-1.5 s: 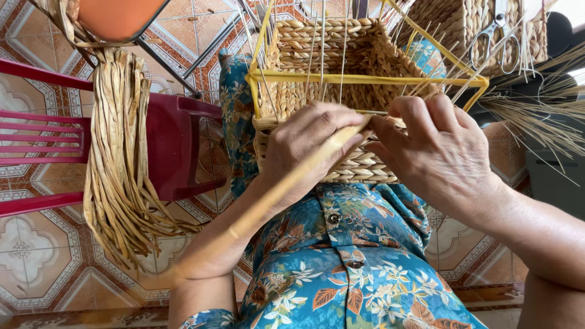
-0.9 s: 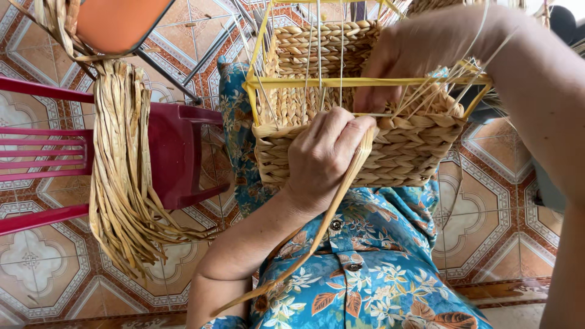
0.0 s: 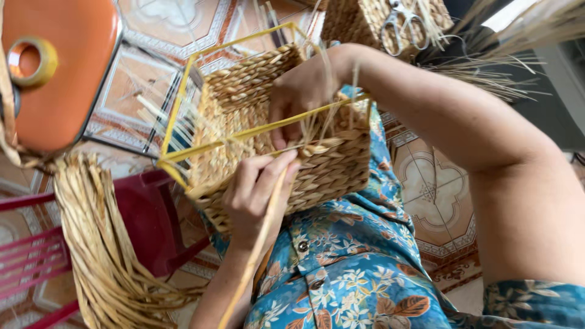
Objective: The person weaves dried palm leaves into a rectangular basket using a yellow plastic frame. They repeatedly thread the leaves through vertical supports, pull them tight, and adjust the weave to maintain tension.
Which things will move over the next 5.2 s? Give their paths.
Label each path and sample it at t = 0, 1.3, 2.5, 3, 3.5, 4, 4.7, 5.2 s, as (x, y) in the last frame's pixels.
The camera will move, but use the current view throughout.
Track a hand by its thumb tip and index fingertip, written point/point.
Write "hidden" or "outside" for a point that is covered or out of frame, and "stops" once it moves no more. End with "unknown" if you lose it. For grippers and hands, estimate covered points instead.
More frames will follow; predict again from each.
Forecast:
woven basket with yellow frame: (274, 133) (273, 129) (269, 130) (268, 134) (280, 131) (262, 135) (276, 123) (270, 129)
dried palm leaf strand with blunt end: (261, 242) (276, 196) (276, 196) (280, 211) (292, 195) (280, 196) (280, 159) (166, 179)
dried palm leaf strand with tapered end: hidden hidden (190, 260) (139, 245) (161, 208) (163, 204) (180, 196) (198, 186)
left hand: (295, 165)/(289, 151) (265, 163)/(250, 156) (245, 210)/(221, 175) (177, 214)/(217, 197) (162, 196)/(188, 182) (178, 208)/(196, 207) (268, 182)/(267, 151) (196, 199)/(180, 189)
right hand: (297, 135)/(285, 142) (288, 116)/(270, 117) outside (305, 158)/(295, 151) (348, 119)/(358, 81) (345, 98)/(361, 66) (304, 115)/(307, 100) (257, 146)/(256, 138)

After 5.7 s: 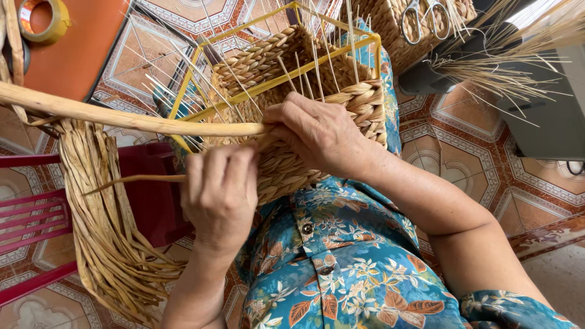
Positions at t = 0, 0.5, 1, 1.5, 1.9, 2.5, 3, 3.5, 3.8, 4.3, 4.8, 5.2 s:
woven basket with yellow frame: (288, 110) (280, 112) (274, 122) (271, 123) (273, 119) (279, 119) (267, 119) (272, 117) (268, 121) (274, 119) (276, 117) (284, 118)
dried palm leaf strand with blunt end: (119, 119) (192, 83) (138, 175) (171, 197) (101, 195) (230, 228) (234, 179) (229, 213) (239, 177) (143, 239) (123, 202) (103, 168)
dried palm leaf strand with tapered end: (169, 178) (266, 159) (255, 187) (160, 231) (126, 189) (185, 105) (90, 265) (110, 222) (134, 208) (93, 205) (129, 205) (110, 231)
left hand: (253, 156)/(251, 147) (264, 132)/(261, 116) (238, 164)/(217, 149) (251, 183)/(246, 147) (195, 219)/(170, 206) (255, 135)/(254, 140) (233, 172)/(209, 152) (196, 178)/(191, 174) (250, 178)/(235, 168) (221, 162)/(219, 158) (181, 218)/(157, 211) (224, 152)/(227, 135)
right hand: (270, 132)/(267, 116) (279, 121)/(277, 111) (269, 136)/(263, 134) (289, 128)/(289, 125) (258, 146)/(254, 133) (269, 135)/(264, 127) (250, 142)/(236, 138) (251, 136)/(258, 138) (270, 126)/(272, 125) (245, 148)/(236, 144) (241, 144)/(236, 135) (240, 147)/(235, 136)

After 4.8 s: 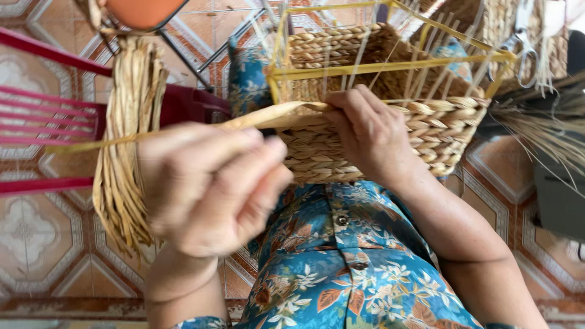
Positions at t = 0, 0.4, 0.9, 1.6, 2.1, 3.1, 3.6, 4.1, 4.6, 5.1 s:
woven basket with yellow frame: (375, 96) (372, 102) (373, 98) (370, 106) (363, 104) (361, 99) (379, 100) (379, 102) (371, 97) (361, 104)
dried palm leaf strand with blunt end: (212, 123) (207, 81) (206, 117) (217, 155) (175, 72) (259, 162) (268, 127) (220, 78) (254, 62) (222, 95)
dried palm leaf strand with tapered end: (219, 126) (180, 148) (207, 189) (171, 206) (173, 183) (177, 144) (147, 166) (268, 138) (253, 150) (268, 160)
left hand: (288, 153)/(273, 136) (299, 114)/(307, 100) (299, 129)/(297, 108) (282, 146)/(298, 120) (286, 131)/(269, 122) (254, 140)/(247, 131) (256, 132)/(259, 120) (260, 144)/(253, 135) (250, 99)/(260, 84) (223, 105)/(226, 102)
right hand: (326, 112)/(329, 101) (325, 114)/(327, 101) (309, 120)/(307, 105) (332, 109)/(339, 96) (301, 113)/(305, 107) (292, 107)/(300, 102) (283, 136)/(281, 110) (280, 131)/(277, 98) (272, 135)/(269, 107) (297, 129)/(290, 105)

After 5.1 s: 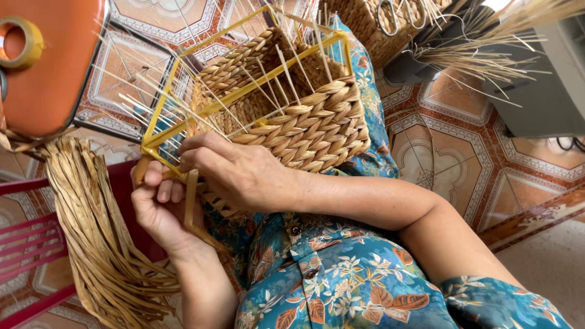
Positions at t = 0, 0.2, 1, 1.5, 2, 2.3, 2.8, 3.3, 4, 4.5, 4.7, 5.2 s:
woven basket with yellow frame: (270, 119) (259, 127) (227, 145) (264, 131) (291, 117) (252, 121) (239, 119) (235, 113) (230, 117) stops
dried palm leaf strand with blunt end: (140, 171) (138, 183) (118, 212) (163, 232) (167, 200) (275, 169) (369, 95) (344, 100) (336, 92) (325, 95) (326, 89) (285, 60)
dried palm leaf strand with tapered end: (192, 219) (202, 229) (217, 194) (124, 201) (187, 158) (203, 93) (281, 95) (283, 109) (338, 22) (307, 83) stops
left hand: (146, 179)/(147, 175) (137, 200)/(126, 182) (220, 224)/(149, 195) (209, 175)/(200, 173) (155, 152)/(159, 140) (123, 144)/(125, 134) (142, 170)/(148, 166) (143, 160)/(134, 157) (322, 53)/(321, 51) (295, 88)/(285, 91) (320, 91)/(302, 85) (280, 53)/(266, 47)
right hand: (210, 176)/(188, 161) (222, 167)/(200, 163) (194, 174)/(171, 170) (210, 173)/(200, 167) (220, 147)/(226, 149) (344, 71)/(373, 73) (353, 58)/(351, 52) (331, 64)/(331, 56) (335, 49)/(332, 44) (322, 53)/(324, 51) (320, 52)/(321, 47) (308, 64)/(306, 54)

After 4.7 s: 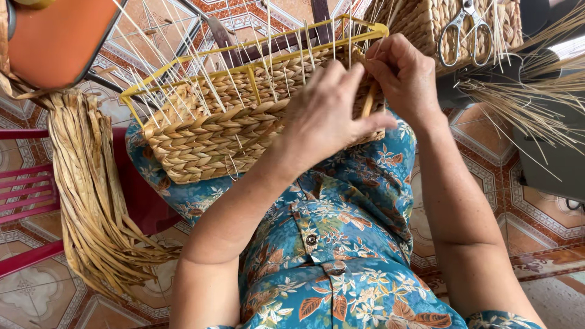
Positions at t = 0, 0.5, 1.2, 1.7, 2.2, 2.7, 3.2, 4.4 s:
woven basket with yellow frame: (261, 105) (262, 107) (265, 103) (268, 108) (274, 109) stops
dried palm leaf strand with blunt end: (368, 101) (339, 63) (335, 77) (329, 84) (339, 85) stops
dried palm leaf strand with tapered end: (345, 87) (347, 88) (350, 90) (346, 105) stops
left hand: (362, 101)/(344, 91) (337, 55)/(323, 45) (341, 86)/(332, 73) (304, 104)/(304, 85) (92, 161)/(88, 160) (93, 164)/(84, 168) (75, 169)/(67, 163) (327, 145)/(326, 129)
right hand: (371, 60)/(375, 56) (357, 71)/(358, 60) (360, 71)/(358, 71) (385, 70)/(388, 55) (430, 91)/(422, 92) (414, 91)/(413, 92) (413, 90)/(410, 91) (345, 135)/(343, 131)

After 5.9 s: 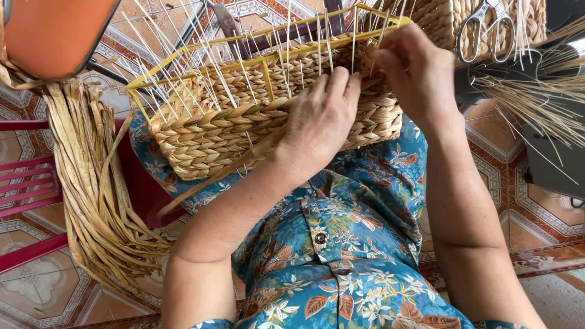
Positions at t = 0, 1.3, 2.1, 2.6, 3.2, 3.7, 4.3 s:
long dried palm leaf strand: (251, 155) (305, 140) (184, 47) (240, 73) (232, 146) (195, 174) (300, 86)
left hand: (342, 92)/(351, 71) (307, 86)/(296, 72) (339, 81)/(325, 70) (354, 93)/(355, 84) (313, 93)/(319, 74) (305, 88)/(289, 83) (325, 93)/(324, 88)
right hand: (381, 44)/(385, 46) (353, 60)/(361, 57) (340, 70)/(345, 61) (343, 69)/(340, 64) (335, 71)/(344, 68) (324, 78)/(324, 72) (327, 70)/(323, 70)

